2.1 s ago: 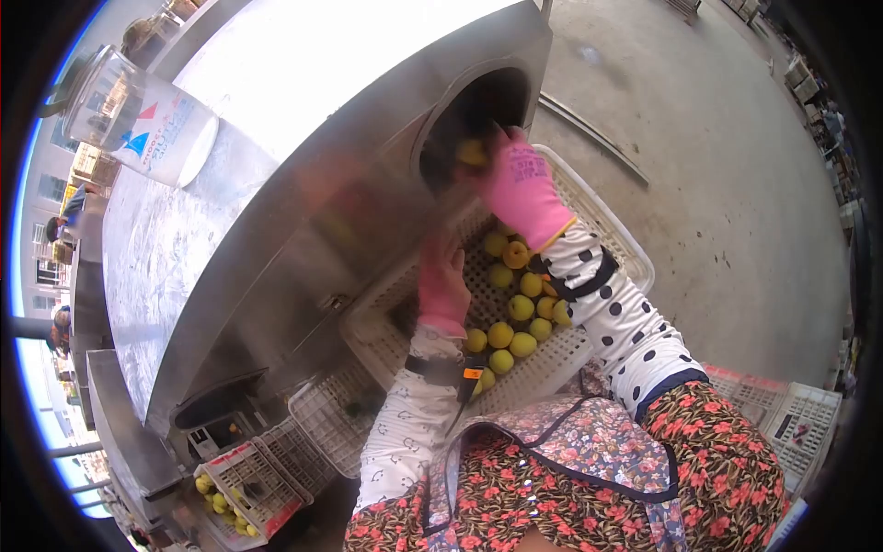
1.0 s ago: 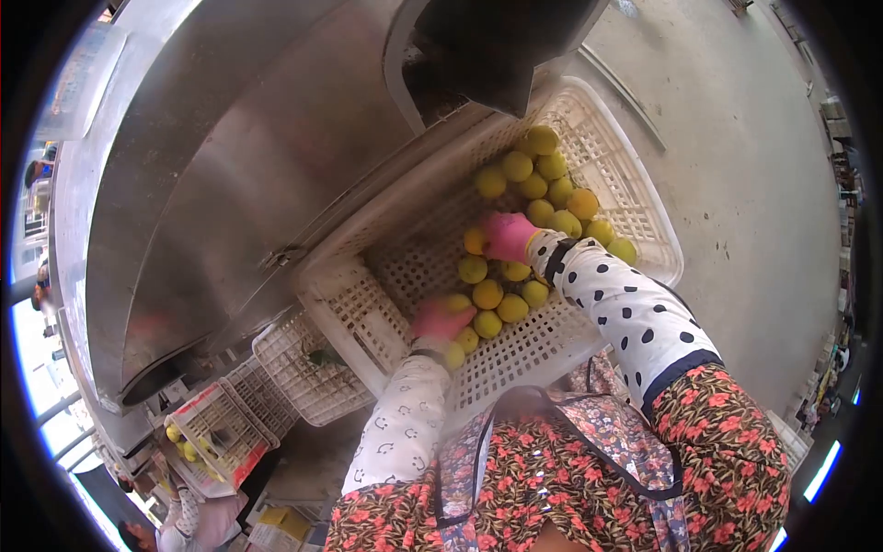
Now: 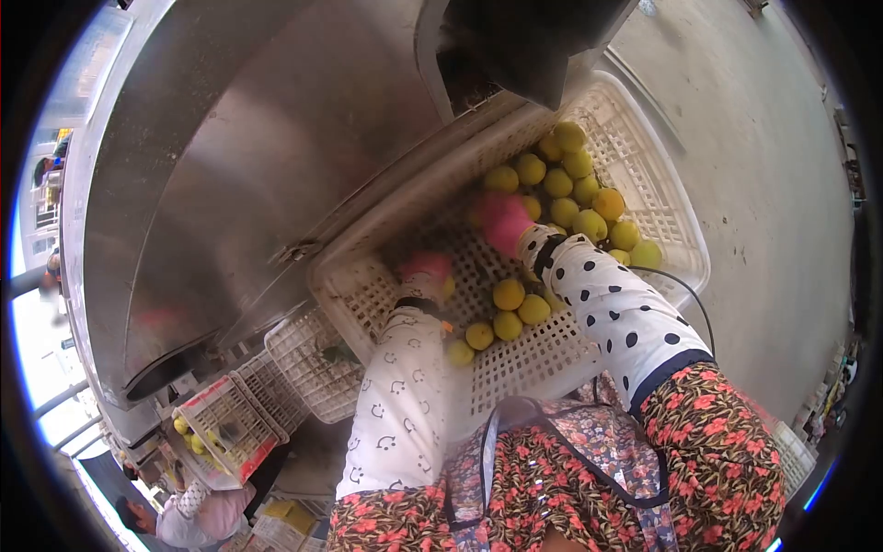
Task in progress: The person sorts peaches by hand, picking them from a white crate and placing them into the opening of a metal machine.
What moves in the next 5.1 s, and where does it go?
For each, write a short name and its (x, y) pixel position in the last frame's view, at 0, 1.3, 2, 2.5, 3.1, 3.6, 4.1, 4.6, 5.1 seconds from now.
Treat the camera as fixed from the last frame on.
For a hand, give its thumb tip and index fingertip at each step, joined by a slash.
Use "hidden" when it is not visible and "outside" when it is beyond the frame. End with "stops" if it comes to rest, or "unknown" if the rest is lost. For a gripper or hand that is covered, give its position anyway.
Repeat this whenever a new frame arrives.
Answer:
yellow-green peach: (446, 286) (491, 196) hidden hidden hidden hidden hidden hidden hidden
yellow-green peach: hidden hidden (510, 188) (496, 199) (542, 70) hidden hidden hidden hidden
yellow-green peach: hidden hidden hidden hidden (510, 233) (508, 174) hidden hidden hidden
yellow-green peach: hidden hidden hidden hidden (502, 269) (499, 243) (492, 182) hidden hidden
left hand: (445, 268)/(440, 262) (478, 178)/(479, 151) (454, 274)/(422, 265) (490, 267)/(472, 253) (519, 237)/(516, 231) (467, 171)/(515, 168) (477, 162)/(484, 146) (518, 221)/(502, 202) (517, 288)/(507, 273)
right hand: (479, 229)/(476, 200) (477, 50)/(521, 7) (545, 84)/(561, 66) (497, 215)/(508, 185) (517, 90)/(559, 51) (541, 160)/(547, 77) (505, 55)/(538, 1) (514, 46)/(538, 4) (531, 237)/(529, 223)

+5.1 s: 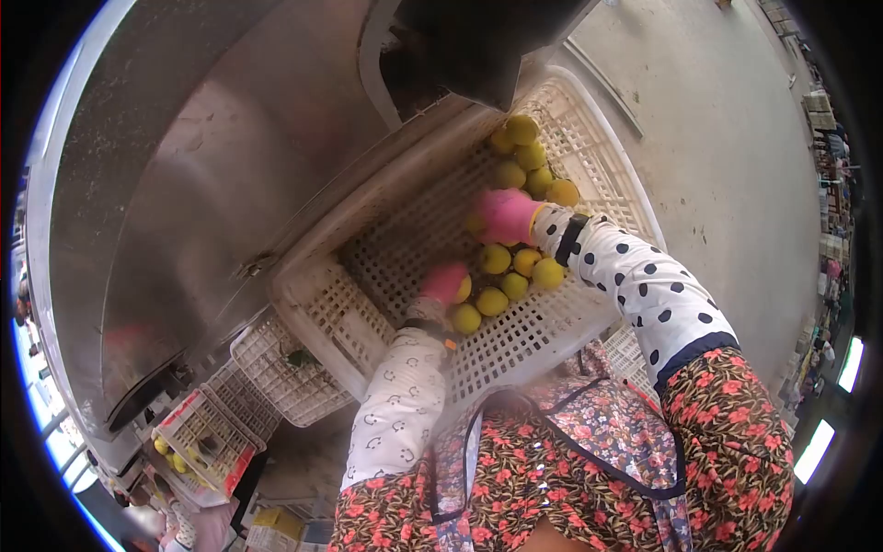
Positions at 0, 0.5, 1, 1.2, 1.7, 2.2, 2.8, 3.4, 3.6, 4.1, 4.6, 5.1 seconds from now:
yellow-green peach: (476, 224) (526, 111) hidden hidden hidden hidden hidden hidden hidden hidden hidden hidden
yellow-green peach: hidden hidden (472, 270) (461, 268) (490, 314) (462, 256) (502, 88) hidden hidden hidden hidden hidden
yellow peach: hidden hidden (442, 292) (433, 291) (464, 328) (449, 297) (431, 243) (432, 242) (433, 240) (465, 212) (448, 183) (493, 70)
yellow-green peach: hidden hidden (505, 248) (505, 248) (502, 216) hidden hidden hidden hidden hidden hidden hidden
yellow peach: hidden hidden hidden hidden hidden (471, 272) (417, 181) (421, 188) (420, 179) (499, 120) hidden hidden
left hand: (473, 272)/(462, 258) (493, 316)/(484, 293) (486, 278)/(473, 266) (471, 268)/(468, 269) (503, 314)/(491, 309) (453, 256)/(471, 264) (362, 186)/(440, 169) (382, 192)/(429, 185) (382, 179)/(436, 177) (435, 145)/(470, 130) (447, 179)/(441, 160) (457, 247)/(443, 237)
right hand: (484, 222)/(480, 209) (497, 135)/(526, 72) (477, 32)/(507, 8) (498, 197)/(498, 169) (507, 242)/(500, 195) (462, 67)/(473, 12) (479, 123)/(505, 63) (435, 58)/(485, 28) (447, 105)/(491, 33) (481, 157)/(505, 75) (468, 122)/(505, 45) (472, 95)/(515, 38)

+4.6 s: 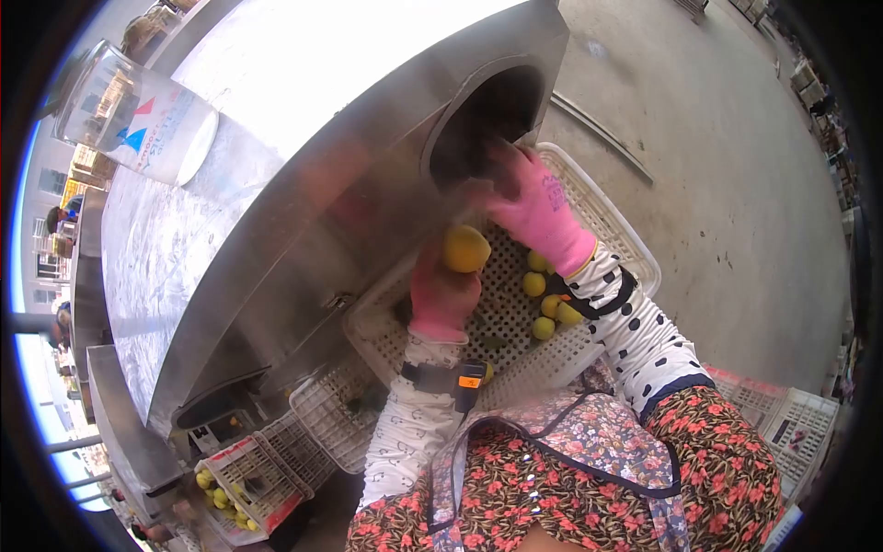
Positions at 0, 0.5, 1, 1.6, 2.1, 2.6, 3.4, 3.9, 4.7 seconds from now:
yellow peach: (465, 250) (488, 154) (483, 149) hidden hidden hidden hidden hidden hidden
yellow-green peach: hidden hidden hidden hidden (540, 229) (536, 234) (486, 147) hidden hidden
yellow-green peach: hidden hidden hidden (484, 367) (520, 371) (484, 369) (477, 249) (506, 243) hidden
yellow-green peach: hidden hidden hidden hidden hidden hidden (485, 294) (497, 295) (486, 229)
left hand: (462, 246)/(459, 232) (489, 305)/(479, 298) (496, 378)/(485, 356) (494, 355)/(496, 358) (537, 348)/(524, 344) (495, 377)/(468, 364) (449, 248)/(486, 238) (497, 251)/(504, 227) (495, 239)/(480, 212)
right hand: (464, 202)/(487, 134) (475, 177)/(501, 123) (471, 174)/(481, 130) (535, 241)/(548, 217) (534, 242)/(544, 223) (528, 241)/(542, 227) (482, 170)/(494, 127) (514, 268)/(502, 206) (477, 254)/(487, 194)

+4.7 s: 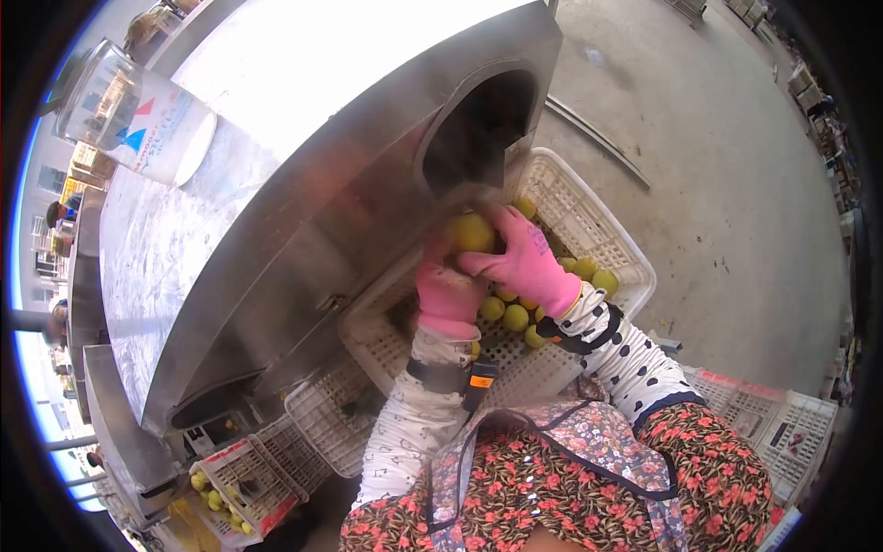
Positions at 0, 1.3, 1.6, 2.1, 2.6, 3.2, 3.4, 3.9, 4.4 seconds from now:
green peach: hidden (535, 204) (486, 170) (465, 98) hidden hidden hidden hidden hidden
golden peach: hidden (439, 338) (438, 302) (508, 317) (516, 314) (430, 287) (414, 279) (434, 230) (460, 131)
golden peach: hidden hidden (451, 324) (498, 345) (518, 336) (454, 320) (442, 320) (465, 272) (464, 224)
yellow-green peach: hidden (509, 313) (509, 313) (509, 313) (491, 300) (467, 281) (458, 269) (477, 205) hidden
yellow-green peach: hidden (519, 261) (519, 261) (519, 261) (523, 259) (453, 142) hidden hidden hidden
left hand: (482, 245)/(467, 218) (436, 344)/(419, 320) (462, 318)/(454, 302) (519, 323)/(509, 312) (526, 329)/(512, 301) (411, 291)/(453, 277) (383, 286)/(441, 257) (421, 238)/(463, 214) (491, 236)/(459, 200)
right hand: (462, 260)/(474, 200) (518, 217)/(539, 178) (475, 197)/(494, 139) (482, 148)/(506, 121) (521, 267)/(526, 254) (458, 162)/(462, 109) (472, 256)/(475, 184) (479, 233)/(480, 176) (457, 156)/(465, 104)

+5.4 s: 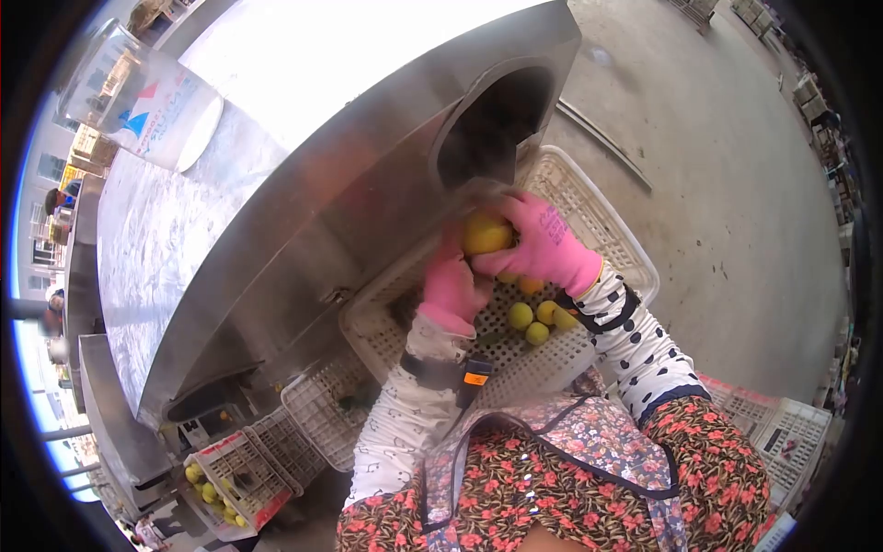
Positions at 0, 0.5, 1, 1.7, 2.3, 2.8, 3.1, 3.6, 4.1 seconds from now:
golden peach: (487, 235) (474, 102) hidden hidden hidden hidden hidden hidden hidden
green peach: (519, 316) (519, 316) (486, 331) (474, 273) (506, 205) hidden hidden hidden hidden
yellow-green peach: hidden hidden hidden (472, 316) (487, 267) (466, 232) (486, 149) hidden hidden
yellow-green peach: hidden hidden hidden hidden hidden hidden hidden (573, 269) (535, 279)
left hand: (487, 238)/(479, 216) (495, 283)/(489, 285) (486, 317)/(491, 316) (458, 276)/(480, 279) (467, 219)/(493, 206) (484, 226)/(478, 212) (441, 252)/(452, 239) (489, 320)/(490, 317) (532, 320)/(517, 318)
right hand: (482, 256)/(483, 184) (469, 137)/(500, 103) (514, 305)/(525, 303) (454, 168)/(462, 124) (491, 237)/(499, 170) (474, 209)/(488, 140) (482, 161)/(495, 123) (572, 290)/(579, 274) (552, 276)/(549, 252)

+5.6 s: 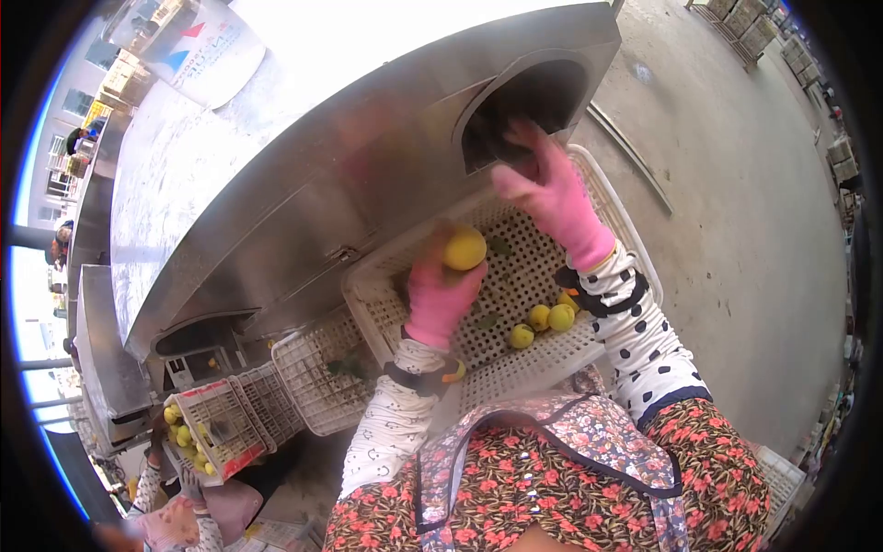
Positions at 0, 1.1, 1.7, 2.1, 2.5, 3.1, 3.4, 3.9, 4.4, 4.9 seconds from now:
yellow peach: (464, 248) (514, 182) hidden hidden hidden hidden hidden hidden hidden hidden
yellow-green peach: (521, 335) (521, 335) (521, 335) (519, 328) (515, 282) (523, 227) (536, 200) hidden hidden hidden
spotted yellow peach: hidden hidden hidden (498, 353) (497, 327) (489, 277) (503, 264) (492, 242) hidden hidden
yellow-green peach: (560, 317) (560, 317) (560, 317) (553, 322) (555, 276) hidden hidden hidden hidden hidden
left hand: (482, 266)/(443, 220) (466, 236)/(472, 215) (462, 374)/(458, 366) (516, 343)/(508, 331) (496, 291)/(522, 295) (458, 225)/(494, 224) (494, 219)/(494, 192) (502, 240)/(493, 212) (520, 249)/(521, 243) (551, 316)/(549, 310)
right hand: (495, 183)/(506, 135) (504, 205)/(522, 147) (517, 125)/(531, 113) (567, 341)/(565, 328) (565, 299)/(540, 261) (498, 132)/(521, 86) (516, 225)/(521, 172) (511, 143)/(528, 104) (503, 128)/(534, 95) (583, 318)/(589, 305)

